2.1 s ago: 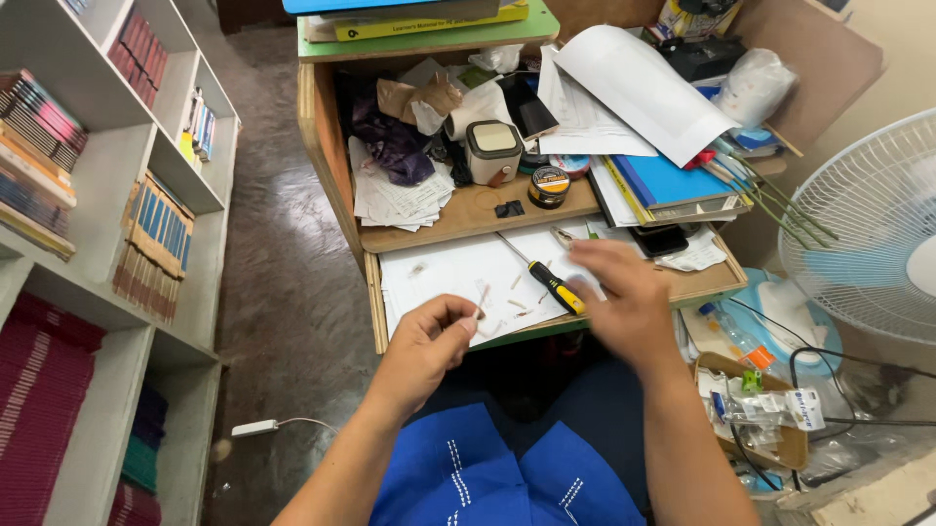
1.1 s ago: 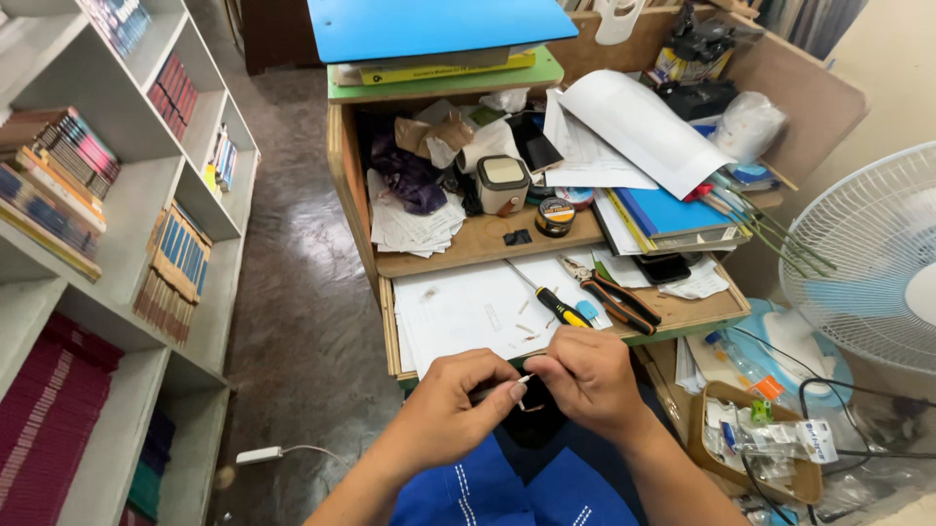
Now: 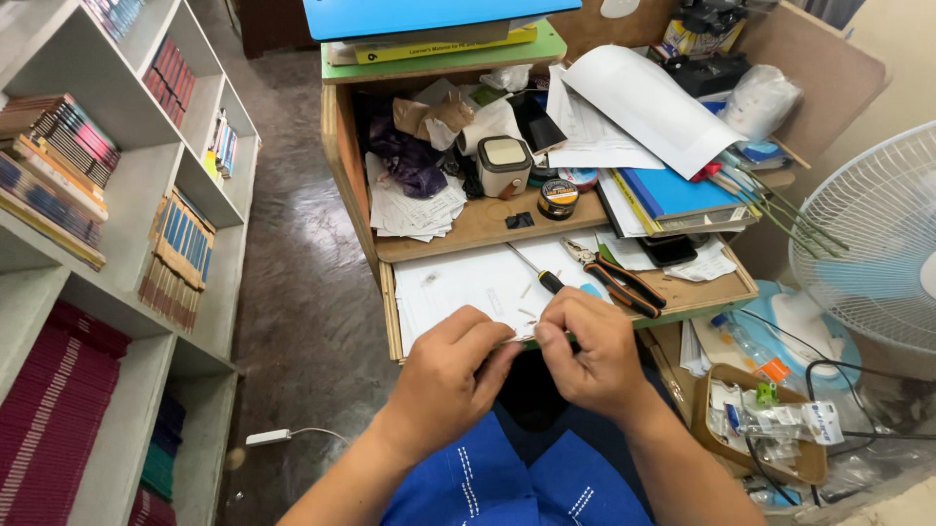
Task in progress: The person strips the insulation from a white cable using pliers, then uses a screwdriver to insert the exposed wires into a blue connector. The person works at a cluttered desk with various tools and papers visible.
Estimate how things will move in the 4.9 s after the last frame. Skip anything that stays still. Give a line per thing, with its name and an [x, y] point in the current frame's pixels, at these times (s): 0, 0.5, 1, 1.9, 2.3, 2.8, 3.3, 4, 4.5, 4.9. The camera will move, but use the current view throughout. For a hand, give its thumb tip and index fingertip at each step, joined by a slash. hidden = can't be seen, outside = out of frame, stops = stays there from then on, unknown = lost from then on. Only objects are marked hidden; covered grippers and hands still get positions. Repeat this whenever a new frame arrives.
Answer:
white cable: [522, 339] [514, 345] [505, 352] [509, 344] [492, 326] [476, 322] [488, 329] [500, 340] [479, 326] [491, 323]
left hand: [515, 345]/[508, 345] [511, 351]/[507, 360] [502, 351]/[505, 359] [516, 358]/[508, 353] [487, 327]/[501, 320] [482, 329]/[484, 322] [476, 329]/[482, 330] [499, 348]/[497, 356] [477, 327]/[480, 337] [486, 326]/[493, 330]
right hand: [540, 320]/[553, 344] [525, 338]/[527, 333] [598, 291]/[584, 323] [523, 329]/[531, 333] [517, 348]/[508, 319] [466, 356]/[469, 359] [501, 333]/[503, 309] [510, 335]/[510, 344] [656, 265]/[638, 294] [506, 316]/[506, 316]

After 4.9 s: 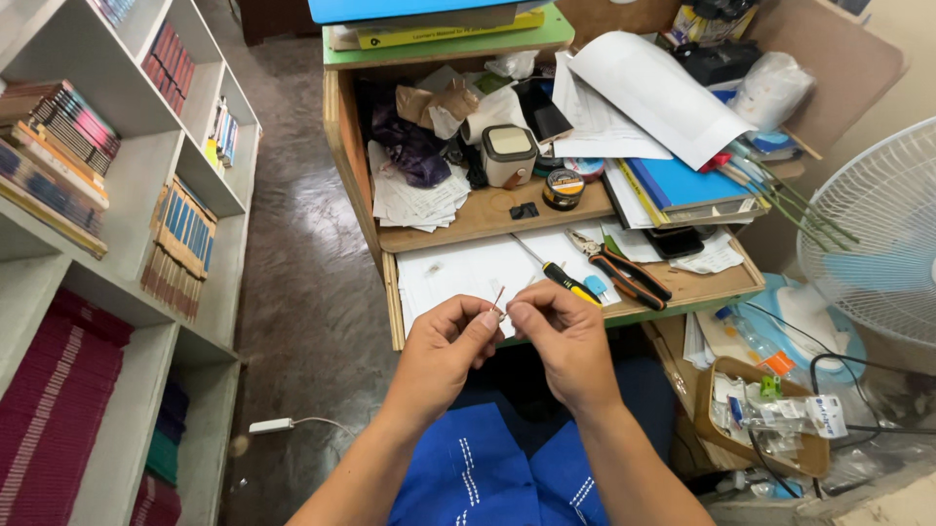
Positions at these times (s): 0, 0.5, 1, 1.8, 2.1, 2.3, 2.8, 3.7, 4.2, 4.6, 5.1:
white cable: [497, 311] [473, 297] [443, 293] [439, 295] [445, 299] [448, 302] [477, 322] [485, 327] [486, 318] [478, 296] [458, 302]
blue plug connector body: [594, 285] [594, 285] [594, 285] [594, 285] [594, 285] [594, 285] [594, 285] [594, 285] [592, 260] [527, 284] [496, 288]
left hand: [492, 314]/[499, 318] [469, 298]/[468, 283] [453, 300]/[456, 284] [441, 293]/[446, 278] [449, 300]/[454, 290] [453, 308]/[457, 297] [479, 326]/[478, 324] [513, 330]/[522, 325] [517, 318]/[526, 321] [512, 295]/[512, 271] [498, 303]/[490, 273]
right hand: [513, 304]/[513, 304] [483, 324]/[488, 299] [450, 325]/[448, 308] [461, 297]/[455, 283] [452, 291]/[446, 281] [454, 294]/[449, 283] [479, 313]/[483, 312] [612, 284]/[601, 270] [592, 263]/[592, 245] [534, 283]/[536, 268] [511, 292]/[508, 285]

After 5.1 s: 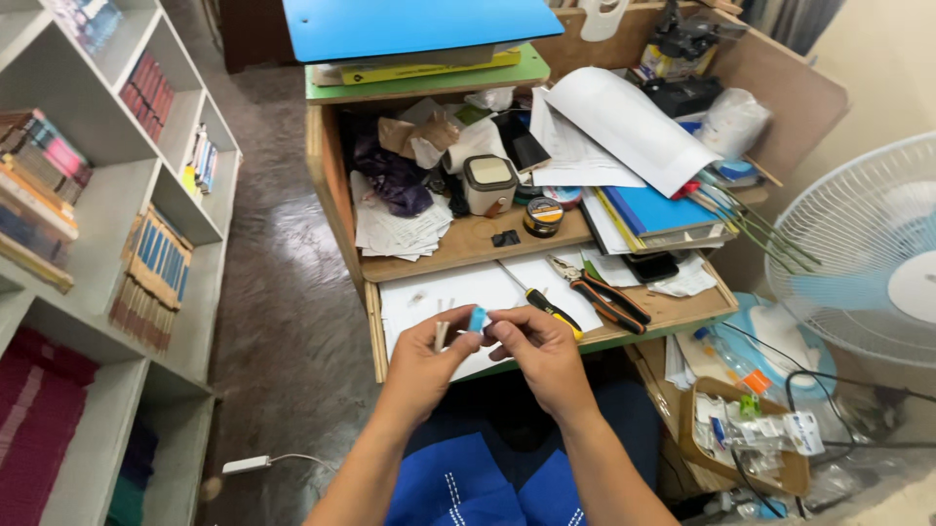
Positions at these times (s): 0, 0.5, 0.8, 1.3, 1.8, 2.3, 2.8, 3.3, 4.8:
white cable: [440, 335] [417, 320] [427, 323] [401, 305] [366, 306] [362, 308] [371, 305] [414, 336] [420, 339]
yellow and black screwdriver: [538, 300] [538, 297] [539, 295] [583, 319] [546, 350] [533, 355] [528, 353] [551, 289] [535, 269]
blue plug connector body: [478, 320] [453, 310] [461, 313] [435, 287] [396, 277] [392, 278] [402, 284] [447, 319] [448, 320]
left hand: [480, 336]/[471, 305] [445, 310]/[458, 306] [449, 313]/[465, 314] [426, 290]/[441, 289] [385, 283]/[397, 288] [385, 289]/[387, 285] [397, 292]/[400, 290] [443, 315]/[440, 326] [443, 317]/[449, 325]
right hand: [493, 324]/[489, 316] [542, 319]/[548, 292] [545, 313]/[547, 290] [605, 335]/[615, 326] [575, 366]/[586, 353] [567, 371]/[562, 355] [544, 380]/[548, 361] [511, 295]/[545, 262] [498, 284]/[522, 246]

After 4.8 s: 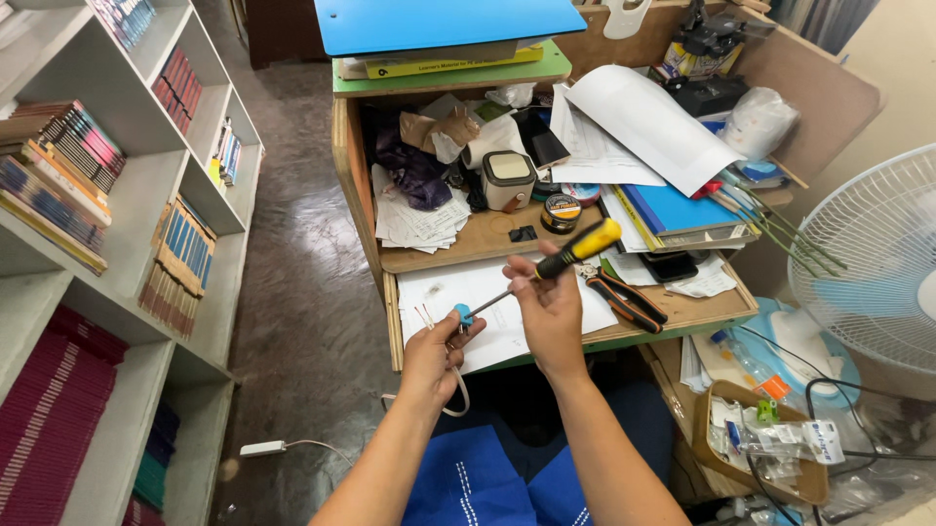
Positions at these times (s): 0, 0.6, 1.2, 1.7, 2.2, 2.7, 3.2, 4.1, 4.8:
white cable: [434, 333] [433, 334] [434, 321] [442, 312] [428, 311] [422, 319] [421, 314] [438, 308] [443, 308]
yellow and black screwdriver: [550, 267] [548, 273] [597, 266] [598, 270] [599, 246] [538, 293] [542, 323] [553, 289] [553, 289]
blue plug connector body: [462, 316] [462, 317] [460, 305] [475, 297] [458, 296] [450, 303] [454, 302] [477, 293] [477, 290]
left hand: [457, 312]/[463, 321] [456, 315]/[463, 322] [454, 304]/[455, 313] [471, 296]/[468, 304] [453, 295]/[451, 305] [443, 298]/[442, 309] [450, 300]/[445, 309] [479, 298]/[470, 301] [480, 298]/[471, 298]
right hand: [513, 281]/[538, 244] [507, 285]/[545, 243] [558, 274]/[593, 249] [555, 278]/[588, 254] [590, 270]/[604, 240] [538, 301]/[538, 277] [557, 316]/[531, 308] [483, 293]/[480, 278] [478, 292]/[481, 277]

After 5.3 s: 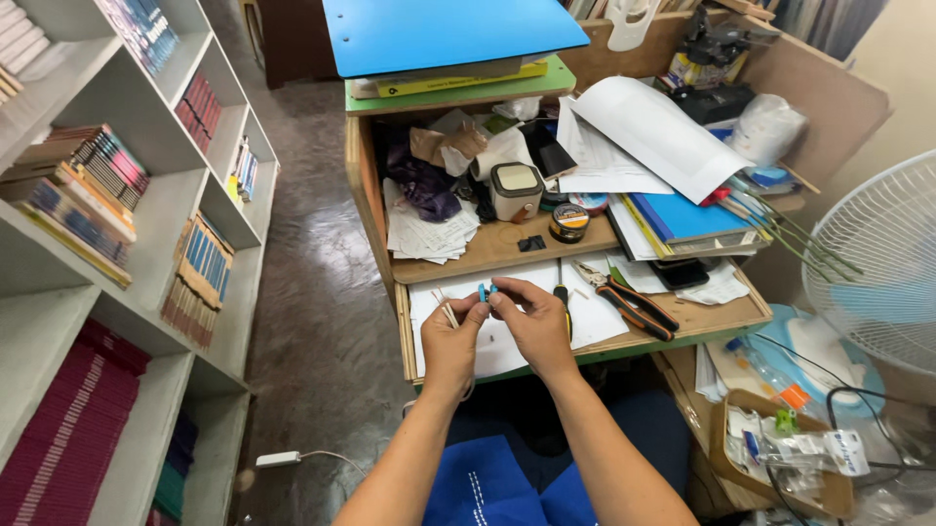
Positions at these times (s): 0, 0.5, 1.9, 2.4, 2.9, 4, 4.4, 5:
blue plug connector body: [487, 292] [496, 294] [490, 300] [493, 302] [492, 303] [493, 309] [490, 312] [486, 320]
left hand: [487, 302]/[477, 302] [494, 308]/[469, 293] [484, 316]/[473, 291] [480, 319]/[470, 294] [474, 313]/[466, 290] [466, 301]/[474, 300] [474, 312]/[474, 309] [472, 313]/[474, 310]
right hand: [491, 295]/[496, 279] [504, 298]/[502, 277] [498, 301]/[494, 282] [503, 307]/[495, 290] [492, 309]/[490, 290] [491, 319]/[490, 300] [489, 321]/[489, 303] [487, 328]/[486, 312]

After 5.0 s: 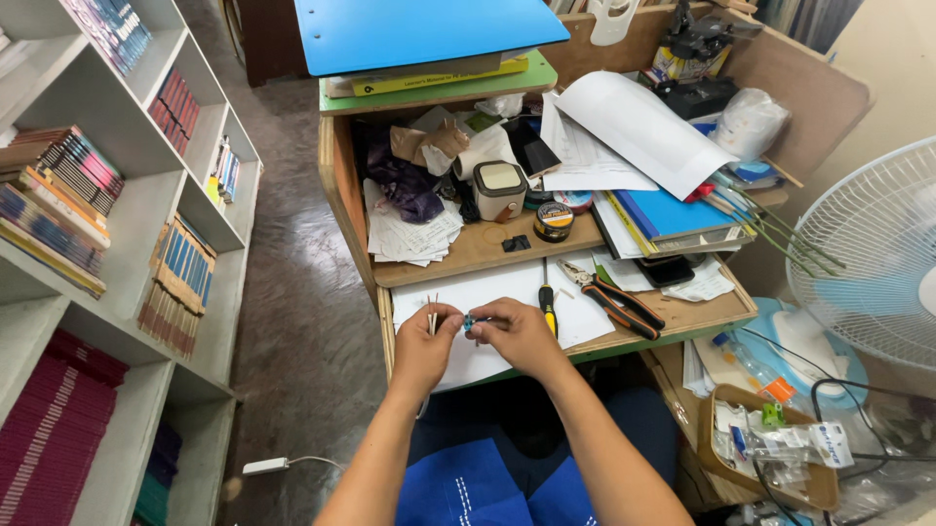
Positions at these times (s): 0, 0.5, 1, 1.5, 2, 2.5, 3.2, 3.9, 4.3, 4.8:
white cable: [433, 323] [422, 316] [430, 317] [434, 322] [432, 326] [453, 332] [440, 322] [407, 312] [381, 313] [377, 319]
yellow and black screwdriver: [547, 298] [547, 298] [547, 298] [547, 298] [547, 298] [547, 298] [555, 297] [544, 329] [521, 362] [529, 360]
small metal plug prong: hidden [461, 301] [468, 304] [459, 325] [461, 321] [485, 323] [468, 311] [436, 301] [407, 300] [409, 299]
left hand: [456, 316]/[458, 312] [450, 303]/[449, 301] [458, 303]/[457, 301] [455, 329]/[448, 318] [452, 317]/[458, 316] [480, 333]/[483, 323] [466, 315]/[472, 300] [433, 299]/[440, 283] [423, 298]/[420, 282] [404, 300]/[419, 292]
right hand: [473, 330]/[471, 314] [479, 323]/[479, 302] [478, 305]/[473, 289] [468, 329]/[460, 323] [481, 322]/[479, 311] [533, 306]/[529, 295] [550, 310]/[556, 289] [564, 350]/[551, 312] [526, 380]/[515, 350] [533, 380]/[523, 350]

